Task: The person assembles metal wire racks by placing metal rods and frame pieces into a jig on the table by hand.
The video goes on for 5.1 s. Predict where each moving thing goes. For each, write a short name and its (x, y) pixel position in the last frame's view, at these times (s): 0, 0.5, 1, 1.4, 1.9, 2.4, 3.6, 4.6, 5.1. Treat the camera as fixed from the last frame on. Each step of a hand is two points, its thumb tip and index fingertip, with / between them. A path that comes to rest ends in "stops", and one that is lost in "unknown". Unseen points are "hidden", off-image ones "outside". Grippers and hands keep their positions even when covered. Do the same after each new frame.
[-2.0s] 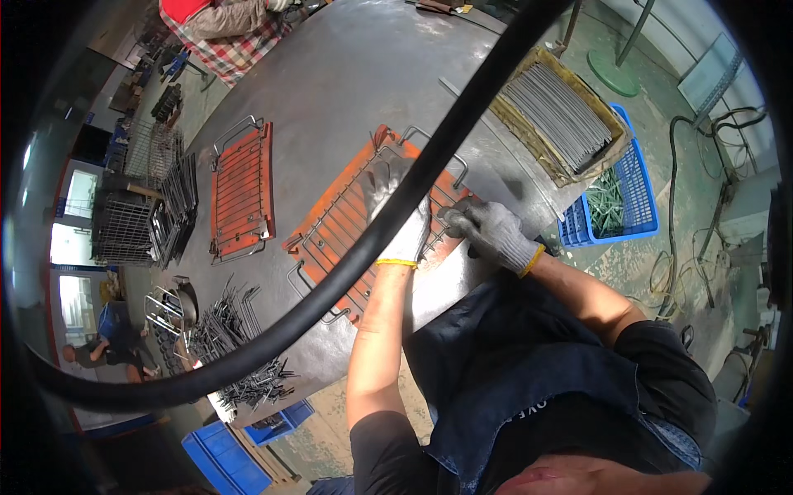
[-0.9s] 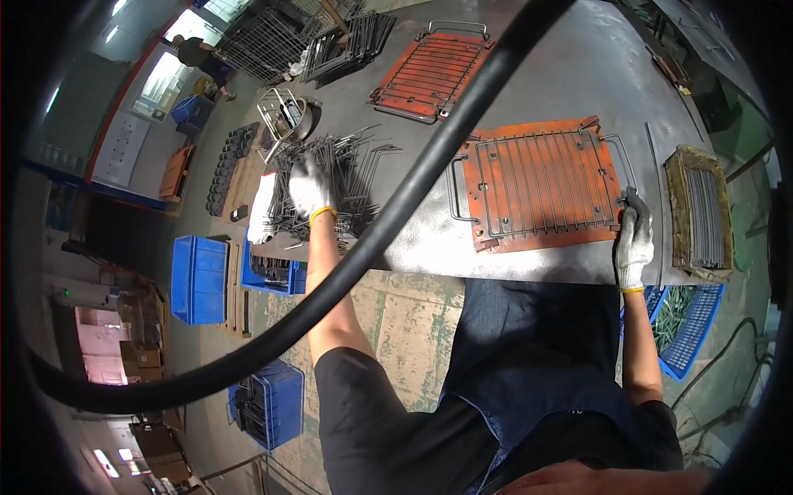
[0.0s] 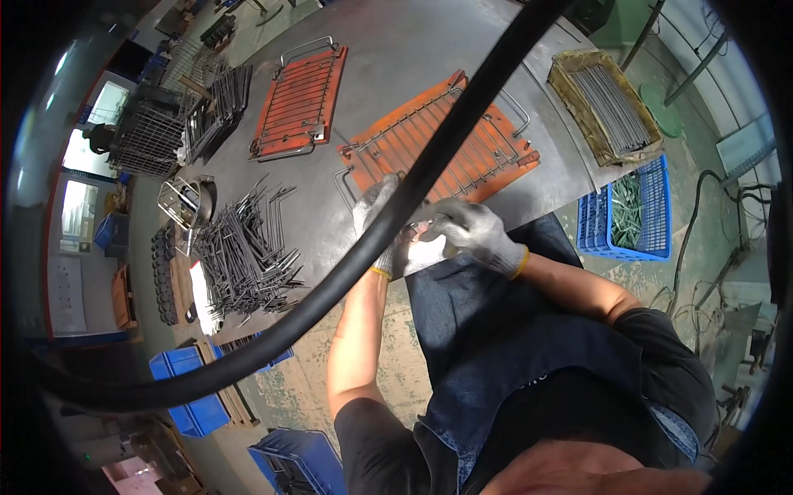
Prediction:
orange jig board with wire rack: (440, 155) (440, 155) (440, 155) (440, 155) (440, 155) (440, 155) (443, 153) (465, 103) (442, 21)
bent metal wire piece: (394, 208) (384, 199) (382, 194) (382, 191) (379, 191) (379, 191) hidden hidden hidden
left hand: (393, 181)/(405, 182) (400, 177)/(376, 170) (405, 187)/(396, 162) (404, 188)/(390, 168) (412, 187)/(398, 174) (412, 189)/(401, 168) (390, 181)/(389, 159) (450, 153)/(466, 159) (327, 109)/(326, 112)
right hand: (433, 230)/(422, 207) (421, 241)/(408, 224) (413, 232)/(409, 225) (395, 171)/(384, 151) (382, 161)/(375, 148) (363, 145)/(362, 135) (430, 191)/(422, 177) (530, 196)/(527, 181) (536, 196)/(531, 179)

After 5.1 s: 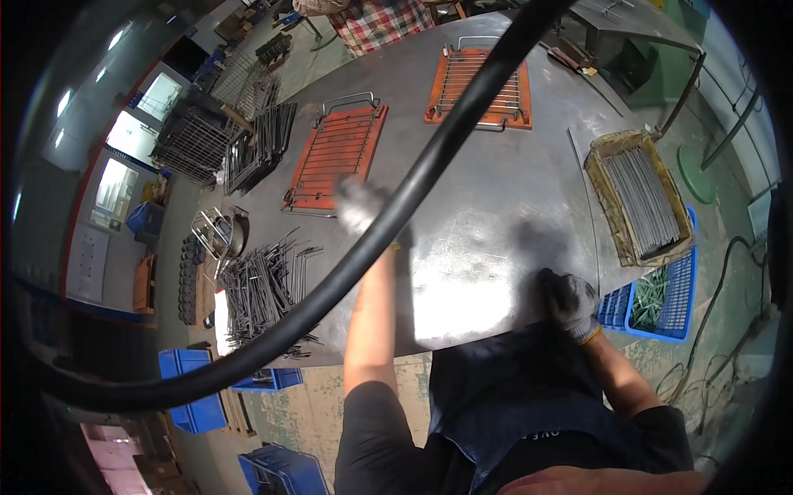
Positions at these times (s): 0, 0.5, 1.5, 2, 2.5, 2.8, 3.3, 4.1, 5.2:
orange jig board with wire rack: (336, 157) (361, 172) (421, 261) (428, 260) (427, 254) (425, 254) (432, 260) (440, 251) (449, 250)
bundle of straight metal rods: hidden hidden (628, 180) (632, 171) (642, 175) (651, 173) (690, 105) (494, 285) (471, 299)
left hand: (352, 180)/(353, 181) (363, 210)/(380, 197) (360, 321)/(373, 324) (343, 307)/(359, 304) (339, 295)/(360, 291) (338, 299)/(357, 296) (339, 295)/(357, 302) (385, 292)/(357, 267) (483, 310)/(486, 298)
right hand: (549, 291)/(546, 275) (544, 287)/(543, 274) (609, 189)/(621, 177) (624, 185)/(626, 189) (642, 185)/(638, 189) (647, 165)/(642, 173) (701, 78)/(678, 60) (505, 307)/(492, 296) (477, 312)/(471, 290)

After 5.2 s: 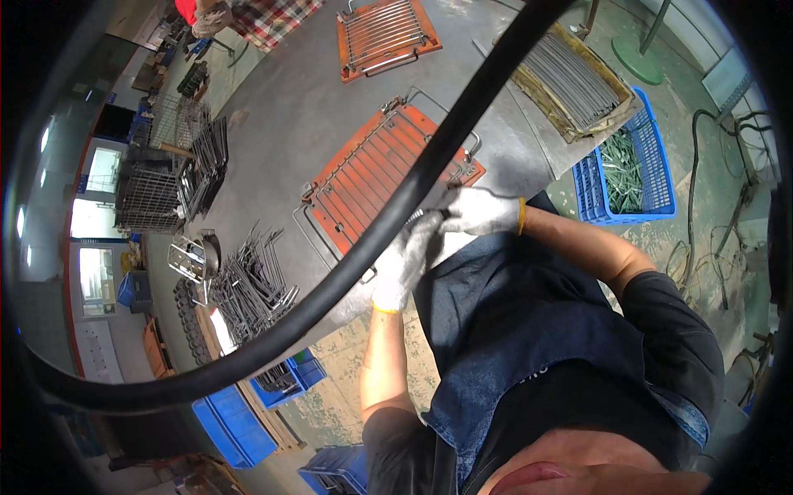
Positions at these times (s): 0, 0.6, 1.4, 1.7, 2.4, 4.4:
bundle of straight metal rods: (424, 215) (393, 188) (397, 184) (405, 176) (398, 183) hidden
left hand: (433, 218)/(434, 207) (391, 174)/(405, 171) (402, 146)/(385, 132) (418, 149)/(401, 125) (402, 164)/(396, 136) (328, 163)/(327, 166)
right hand: (438, 228)/(425, 210) (432, 219)/(416, 221) (415, 182)/(406, 194) (439, 228)/(430, 236) (463, 144)/(463, 118) (473, 142)/(467, 118)

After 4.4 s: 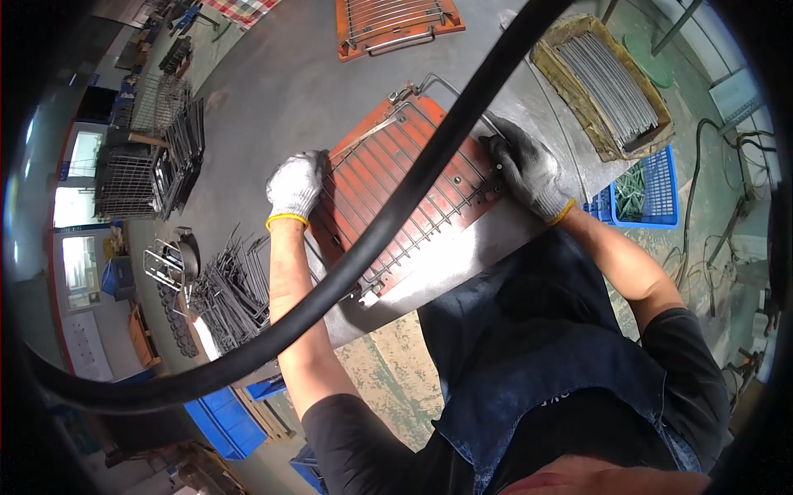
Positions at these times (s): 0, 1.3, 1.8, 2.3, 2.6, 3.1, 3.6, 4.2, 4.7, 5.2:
bent metal wire piece: hidden hidden (228, 291) (208, 286) (413, 209) (442, 157) (440, 150) (443, 147) (451, 143) (448, 135)
left hand: (321, 160)/(319, 162) (233, 298)/(231, 306) (239, 287)/(235, 299) (202, 291)/(209, 283) (339, 185)/(363, 176) (449, 145)/(420, 128) (454, 150)/(436, 134) (452, 145)/(435, 124) (425, 145)/(398, 125) (239, 284)/(231, 296)
right hand: (501, 150)/(494, 120) (611, 70)/(609, 53) (544, 135)/(533, 115) (519, 204)/(507, 182) (455, 225)/(442, 214) (479, 185)/(473, 184) (478, 194)/(472, 193) (487, 181)/(495, 133) (513, 156)/(500, 129) (508, 146)/(499, 121)

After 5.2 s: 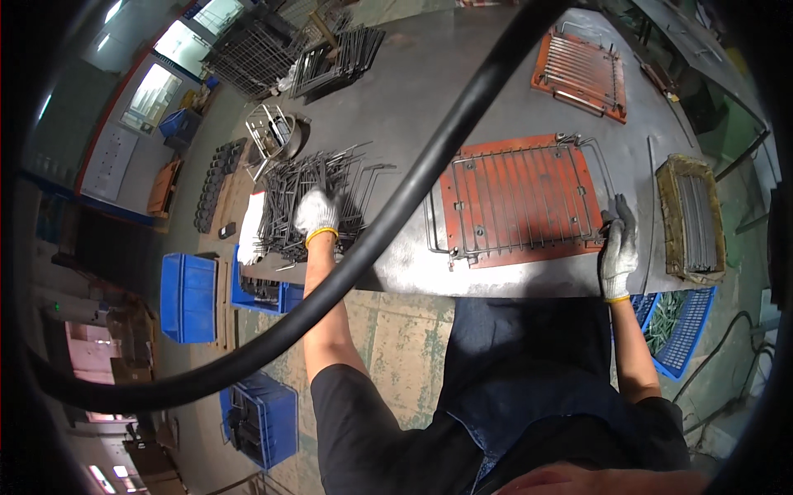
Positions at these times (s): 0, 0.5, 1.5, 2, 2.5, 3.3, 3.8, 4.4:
orange jig board with wire rack: (520, 200) (520, 200) (520, 200) (520, 200) (520, 200) (526, 208) (510, 235) (512, 202)
bent metal wire piece: (318, 188) (315, 195) (463, 217) (457, 205) (453, 205) hidden hidden hidden
left hand: (333, 187)/(315, 192) (316, 202)/(306, 202) (480, 206)/(479, 216) (479, 208)/(476, 190) (475, 211)/(477, 184) (429, 209)/(416, 188) (437, 289)/(443, 292) (495, 274)/(502, 279)
right hand: (616, 223)/(620, 202) (607, 217)/(613, 197) (485, 276)/(483, 250) (475, 267)/(469, 246) (457, 261)/(457, 250) (609, 239)/(606, 233) (598, 238)/(598, 231) (583, 219)/(587, 198)

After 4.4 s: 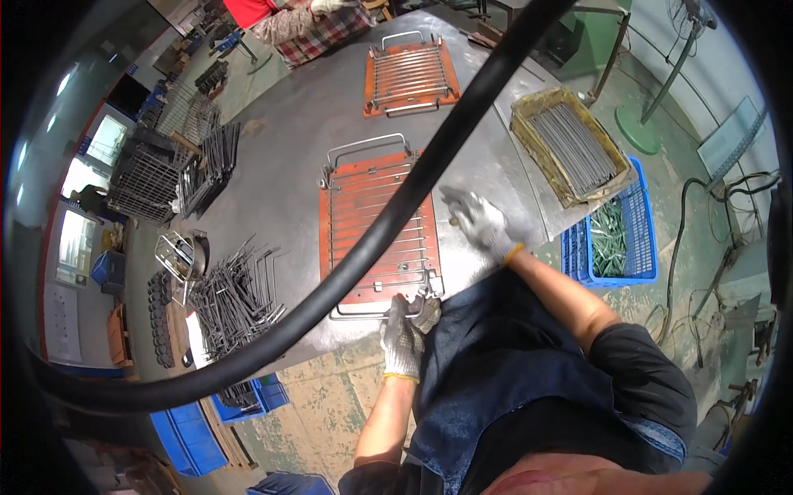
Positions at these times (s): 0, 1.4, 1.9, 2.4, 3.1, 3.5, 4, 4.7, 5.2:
left hand: (393, 299)/(405, 299) (375, 328)/(389, 311) (392, 352)/(398, 327) (390, 354)/(394, 334) unknown
right hand: (450, 210)/(446, 189) (460, 200)/(449, 195) (440, 199)/(435, 188) (437, 193)/(433, 182) (437, 195)/(435, 183) (440, 197)/(436, 186) (442, 206)/(435, 198) (300, 413)/(298, 405) (309, 409)/(307, 398)

